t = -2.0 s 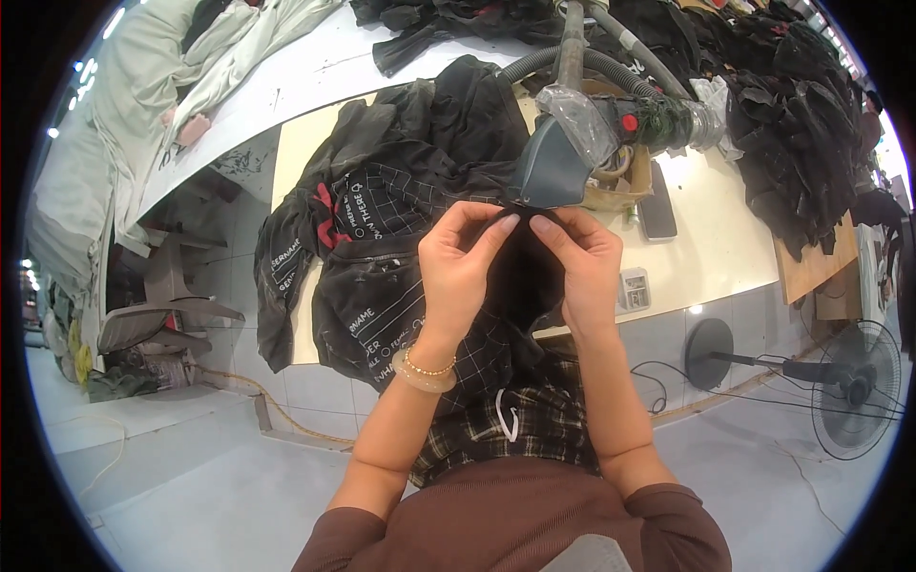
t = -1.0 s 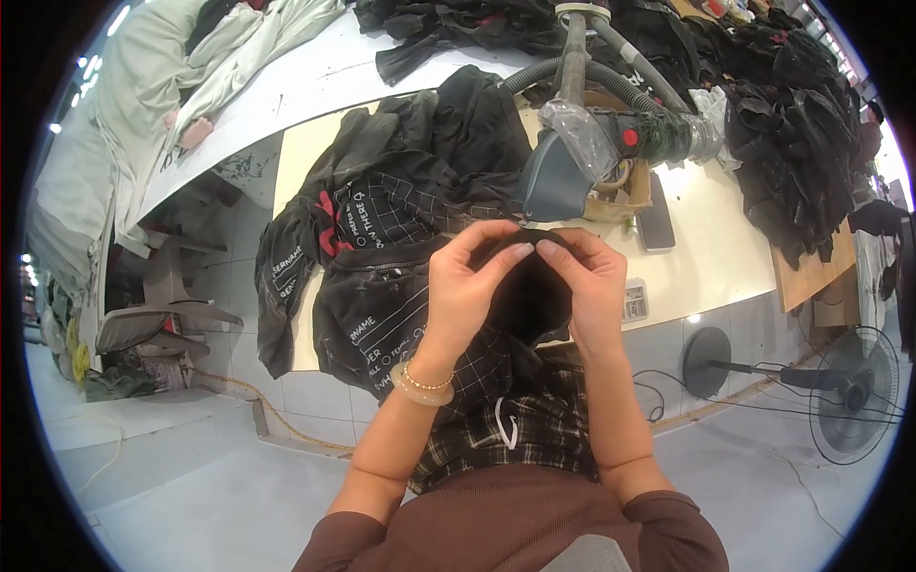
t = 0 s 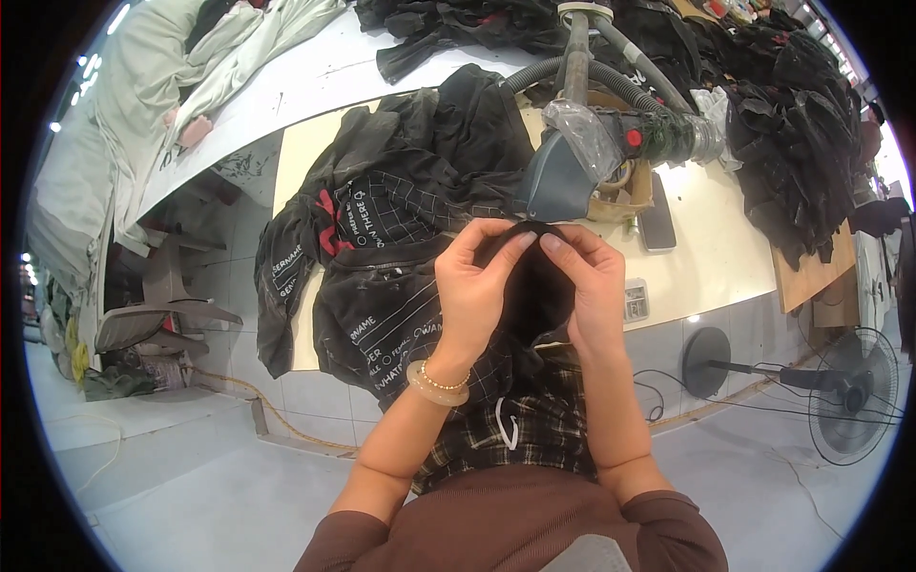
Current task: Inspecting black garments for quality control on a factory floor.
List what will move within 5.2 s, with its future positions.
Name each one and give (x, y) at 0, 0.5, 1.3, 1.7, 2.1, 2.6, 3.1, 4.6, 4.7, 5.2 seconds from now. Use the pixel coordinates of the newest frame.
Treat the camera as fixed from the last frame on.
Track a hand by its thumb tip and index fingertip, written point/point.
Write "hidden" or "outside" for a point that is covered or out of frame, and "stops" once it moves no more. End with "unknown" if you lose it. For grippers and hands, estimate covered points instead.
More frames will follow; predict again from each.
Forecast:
black T-shirt with white and red print: (421, 317) (420, 319) (409, 314) (411, 311) (414, 311) (418, 313) (419, 311) (436, 334) (451, 341) (464, 341)
left hand: (529, 236)/(522, 230) (532, 234)/(516, 232) (515, 286)/(508, 273) (501, 263)/(489, 260) (504, 236)/(487, 241) (508, 229)/(488, 240) (510, 229)/(489, 235) (515, 402)/(513, 391) (543, 459)/(549, 444) (445, 268)/(430, 259)
right hand: (546, 240)/(540, 231) (549, 244)/(544, 233) (559, 277)/(572, 259) (584, 270)/(596, 267) (586, 254)/(606, 253) (586, 252)/(608, 255) (590, 255)/(614, 259) (593, 272)/(598, 274) (595, 278)/(600, 281) (584, 333)/(594, 322)

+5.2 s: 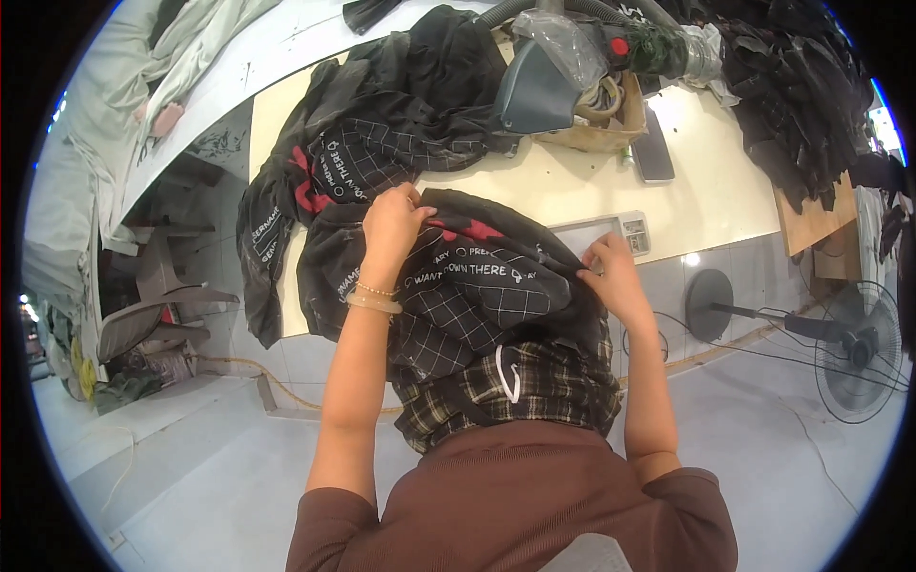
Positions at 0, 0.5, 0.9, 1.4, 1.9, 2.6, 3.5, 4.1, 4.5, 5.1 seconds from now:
black T-shirt with white and red print: (455, 286) (467, 281) (470, 289) (469, 291) (477, 274) (485, 260) (495, 259) (497, 259) (497, 257) (459, 261)
left hand: (430, 211)/(413, 204) (437, 239)/(426, 238) (458, 258)/(448, 266) (497, 259)/(489, 224) (498, 200)/(497, 182) (498, 160)/(493, 143) (499, 159)/(486, 169) (499, 163)/(495, 159) (503, 157)/(500, 155) (520, 302)/(509, 244)
right hand: (583, 271)/(592, 259) (644, 201)/(649, 194) (508, 262)/(506, 239) (505, 221)/(509, 219) (527, 189)/(536, 182) (513, 174)/(535, 179) (520, 163)/(540, 171) (528, 159)/(543, 173) (532, 159)/(548, 176) (581, 240)/(590, 207)

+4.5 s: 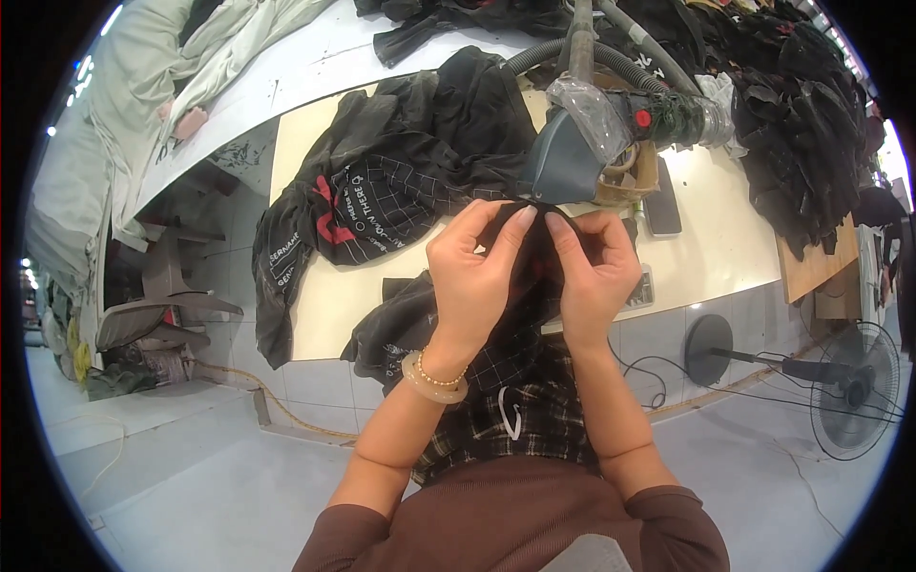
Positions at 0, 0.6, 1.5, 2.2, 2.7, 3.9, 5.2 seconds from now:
black T-shirt with white and red print: (515, 312) (474, 309) (505, 319) (487, 321) (496, 323) (496, 315) (515, 312)
left hand: (525, 216)/(522, 213) (528, 349)/(522, 293) (475, 295)/(483, 288) (516, 270)/(503, 235) (523, 274)/(516, 256) (520, 259)/(515, 239) (519, 227)/(509, 214)
right hand: (552, 219)/(565, 235) (589, 292)/(600, 261) (530, 321)/(529, 290) (562, 266)/(541, 251) (532, 268)/(535, 253) (542, 256)/(545, 234) (539, 231)/(556, 223)

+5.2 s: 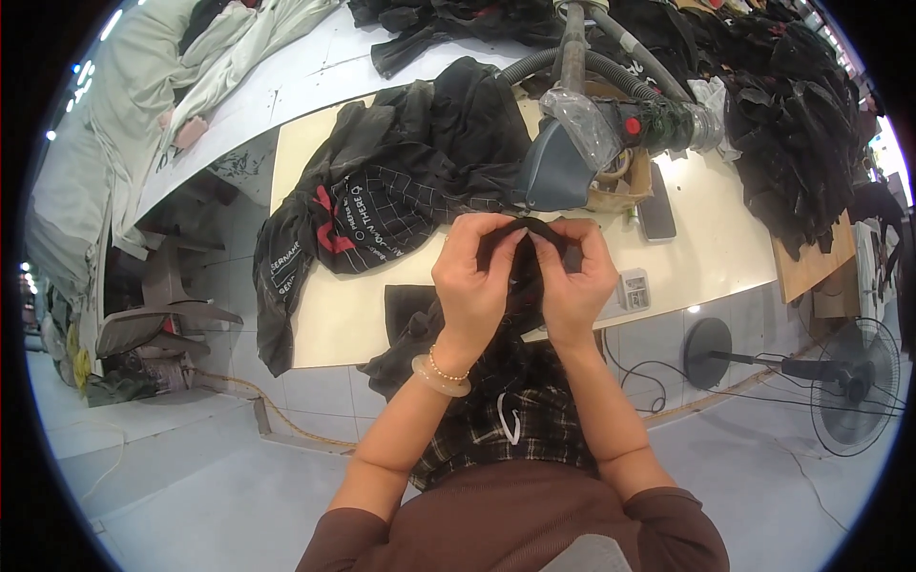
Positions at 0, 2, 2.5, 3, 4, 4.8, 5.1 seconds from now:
black T-shirt with white and red print: (512, 317) (486, 320) (498, 325) (502, 317) (493, 337) (502, 324) (502, 323)
left hand: (515, 234)/(505, 222) (408, 274)/(410, 284) (473, 312)/(467, 307) (415, 287)/(436, 277) (495, 301)/(491, 260) (514, 281)/(504, 265) (509, 278)/(501, 263)
right hand: (534, 238)/(551, 230) (615, 262)/(584, 271) (545, 353)/(550, 344) (616, 281)/(619, 269) (523, 293)/(530, 287) (526, 261)/(532, 256) (545, 253)/(544, 269)

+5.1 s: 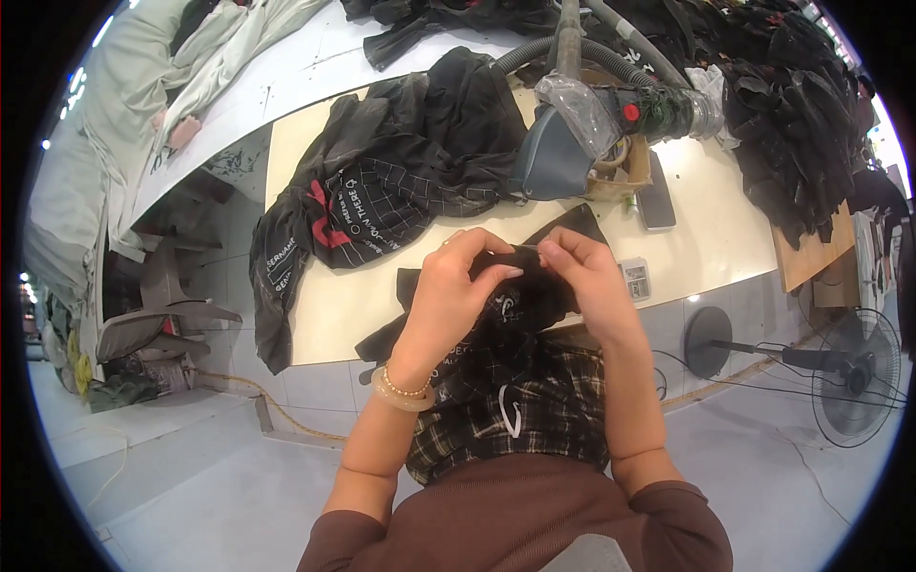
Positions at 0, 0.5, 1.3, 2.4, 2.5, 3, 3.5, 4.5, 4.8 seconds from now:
left hand: (507, 269)/(499, 254) (518, 239)/(512, 220) (518, 213)/(506, 205) (522, 210)/(517, 207) (523, 209)/(518, 209) (519, 210)/(511, 215) (522, 212)/(509, 217) (519, 284)/(503, 257) (513, 275)/(506, 247)
right hand: (543, 243)/(542, 259) (528, 249)/(530, 237) (521, 227)/(534, 231) (529, 236)/(541, 244) (528, 238)/(541, 246) (524, 238)/(539, 249) (532, 228)/(546, 238) (545, 258)/(552, 249) (542, 256)/(545, 250)

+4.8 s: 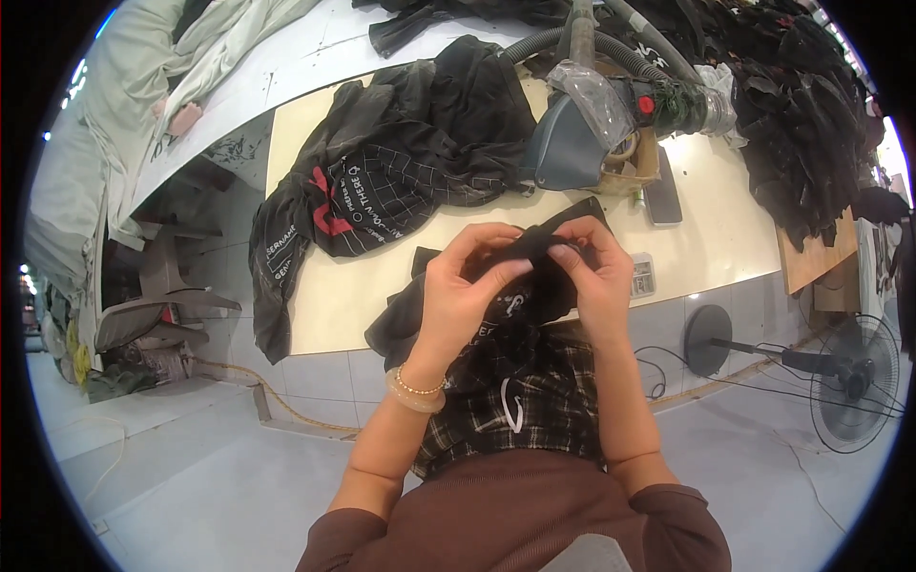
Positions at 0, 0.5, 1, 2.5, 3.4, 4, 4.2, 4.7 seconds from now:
black T-shirt with white and red print: (504, 312) (493, 306) (502, 307) (503, 297) (481, 300) (484, 306) (505, 298) (499, 301)
left hand: (520, 266)/(513, 238) (483, 229)/(498, 219) (523, 262)/(522, 231) (494, 206)/(505, 208) (415, 287)/(437, 251) (393, 299)/(373, 248) (475, 336)/(464, 287) (408, 312)/(392, 299)
right hand: (550, 248)/(552, 242) (522, 248)/(533, 221) (569, 217)/(562, 234) (552, 229)/(557, 231) (522, 237)/(482, 244) (600, 264)/(606, 264) (657, 232)/(666, 234) (569, 238)/(573, 225)

